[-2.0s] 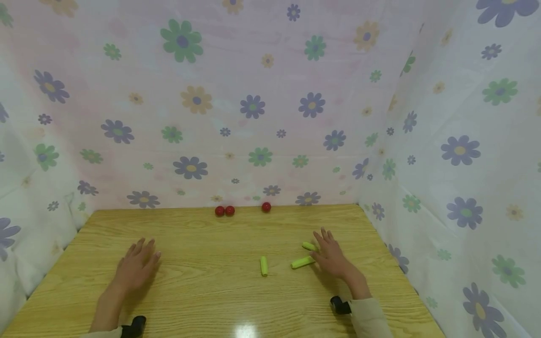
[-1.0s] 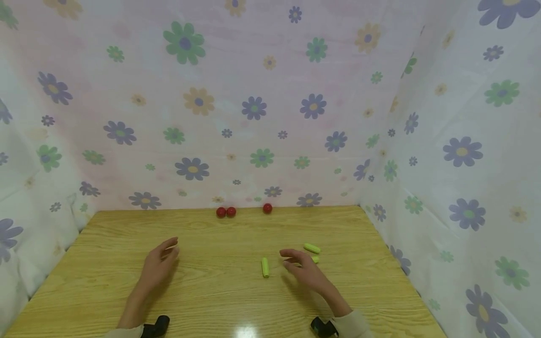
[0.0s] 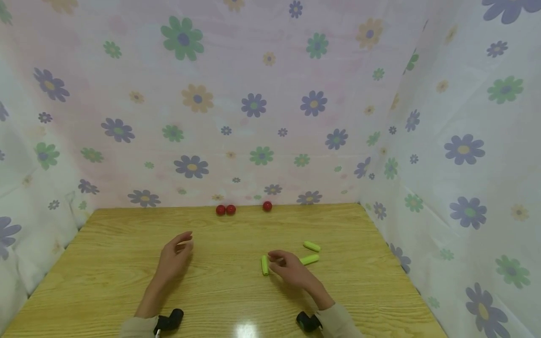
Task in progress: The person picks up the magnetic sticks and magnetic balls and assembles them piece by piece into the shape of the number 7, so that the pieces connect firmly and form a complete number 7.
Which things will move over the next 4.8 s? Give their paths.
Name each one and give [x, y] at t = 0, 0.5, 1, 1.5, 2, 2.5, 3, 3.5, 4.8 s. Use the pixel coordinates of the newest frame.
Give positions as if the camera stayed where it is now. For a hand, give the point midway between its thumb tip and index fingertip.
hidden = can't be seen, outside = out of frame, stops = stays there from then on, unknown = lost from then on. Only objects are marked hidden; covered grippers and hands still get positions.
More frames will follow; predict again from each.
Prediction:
left hand: [195, 238] [199, 233] [201, 225] [205, 219] [211, 217] [221, 212] [224, 208] [226, 208] [217, 209]

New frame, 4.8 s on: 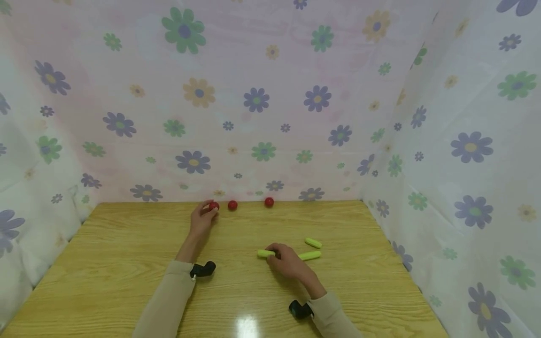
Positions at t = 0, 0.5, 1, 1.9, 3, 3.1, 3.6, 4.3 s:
short yellow-green magnetic stick: [267, 253] [266, 247] [262, 249] [259, 240] [255, 232] [255, 231] [253, 226] [251, 224]
red magnetic ball: [214, 207] [217, 214] [222, 220] [227, 226] [231, 224] stops
left hand: [219, 205] [224, 213] [228, 219] [232, 226] [237, 224] stops
right hand: [271, 255] [269, 247] [265, 251] [262, 242] [260, 231] [260, 231] [259, 227] [256, 224]

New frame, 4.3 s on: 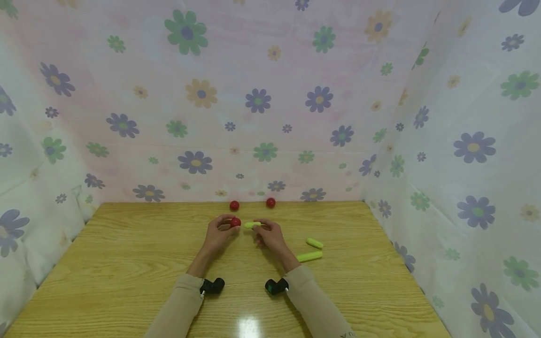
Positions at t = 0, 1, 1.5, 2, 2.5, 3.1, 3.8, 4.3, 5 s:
right hand: [258, 224] [258, 227] [259, 227] [261, 226] [264, 225] [263, 228] [271, 224] [275, 220] [278, 211]

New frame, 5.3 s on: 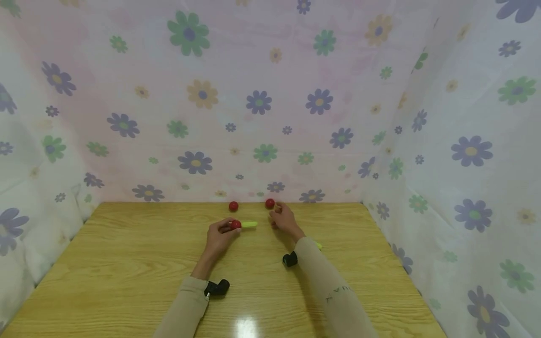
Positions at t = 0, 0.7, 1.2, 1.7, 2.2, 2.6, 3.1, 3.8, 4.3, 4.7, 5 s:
red magnetic ball: [270, 204] [271, 202] [271, 203] [272, 202] [272, 202] [272, 204] [271, 209] [269, 216] [269, 221] stops
right hand: [279, 208] [273, 203] [273, 202] [274, 202] [276, 202] [277, 204] [276, 208] [273, 214] [272, 221] stops

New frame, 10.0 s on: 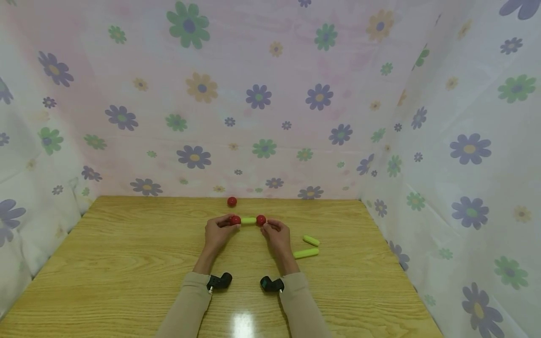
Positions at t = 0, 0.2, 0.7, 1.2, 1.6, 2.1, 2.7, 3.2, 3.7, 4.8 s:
long yellow-green magnetic stick: [306, 253] [306, 253] [306, 253] [306, 253] [303, 255] [309, 259] [313, 265] [308, 266] [303, 264] [277, 269]
right hand: [270, 223] [271, 224] [277, 231] [299, 238] [306, 248] [314, 254] [314, 263] [311, 265] [305, 262] [283, 262]

